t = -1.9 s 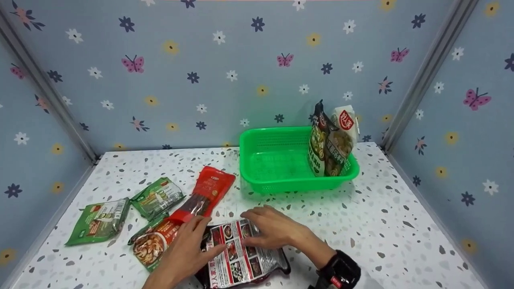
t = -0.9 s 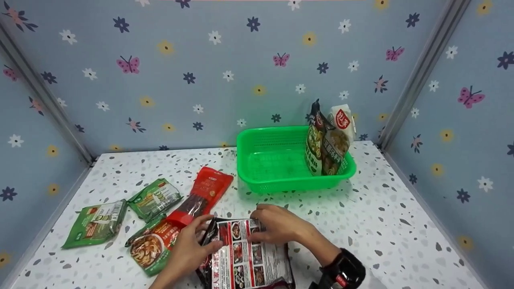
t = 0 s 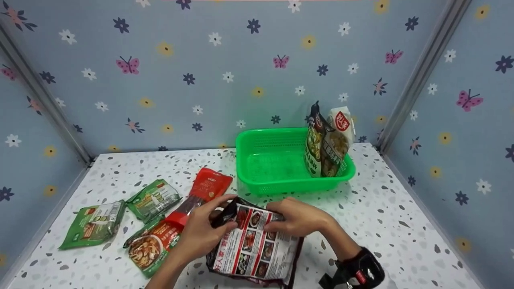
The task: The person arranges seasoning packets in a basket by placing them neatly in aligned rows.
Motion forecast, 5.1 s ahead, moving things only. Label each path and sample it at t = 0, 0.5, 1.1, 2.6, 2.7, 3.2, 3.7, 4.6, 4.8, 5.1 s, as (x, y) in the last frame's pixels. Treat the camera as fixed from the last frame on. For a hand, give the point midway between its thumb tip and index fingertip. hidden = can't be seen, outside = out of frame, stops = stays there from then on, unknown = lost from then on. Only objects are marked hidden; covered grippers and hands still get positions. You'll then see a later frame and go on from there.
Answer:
black and red fish seasoning packet: (254, 243) (252, 219) (266, 169) (251, 158) (251, 160) (262, 159) (276, 167) (280, 166) (283, 164) (297, 156)
left hand: (233, 207) (225, 186) (250, 182) (247, 178) (244, 175) (235, 169) (245, 178) (254, 184) (260, 186) (261, 189)
right hand: (263, 222) (264, 203) (285, 166) (286, 158) (284, 159) (265, 167) (268, 176) (288, 166) (291, 164) (309, 155)

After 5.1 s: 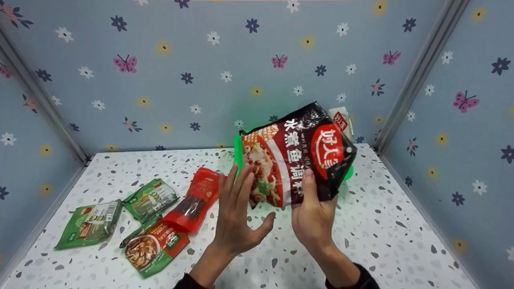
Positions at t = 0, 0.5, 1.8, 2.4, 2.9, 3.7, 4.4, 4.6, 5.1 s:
black and red fish seasoning packet: (295, 157) (344, 141) (327, 130) (299, 134) (295, 139) (298, 142) (297, 145) (296, 145) (293, 146)
right hand: (307, 155) (350, 141) (327, 131) (295, 134) (291, 137) (292, 138) (293, 143) (293, 146) (289, 149)

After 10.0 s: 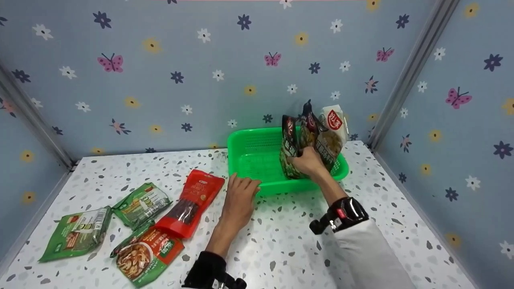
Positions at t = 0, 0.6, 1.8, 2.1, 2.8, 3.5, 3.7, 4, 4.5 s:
right hand: (290, 149) (288, 152) (288, 158) (286, 157) (287, 160) (289, 150) (289, 145) (289, 142) (292, 145)

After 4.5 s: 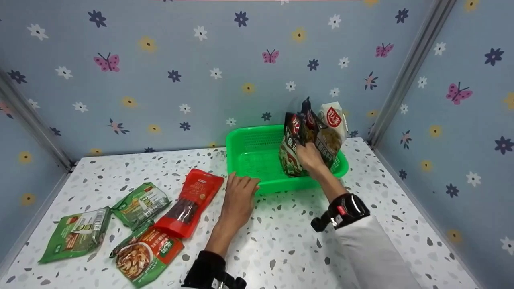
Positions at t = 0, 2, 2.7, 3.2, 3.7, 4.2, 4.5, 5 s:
right hand: (291, 143) (285, 149) (283, 159) (286, 161) unknown

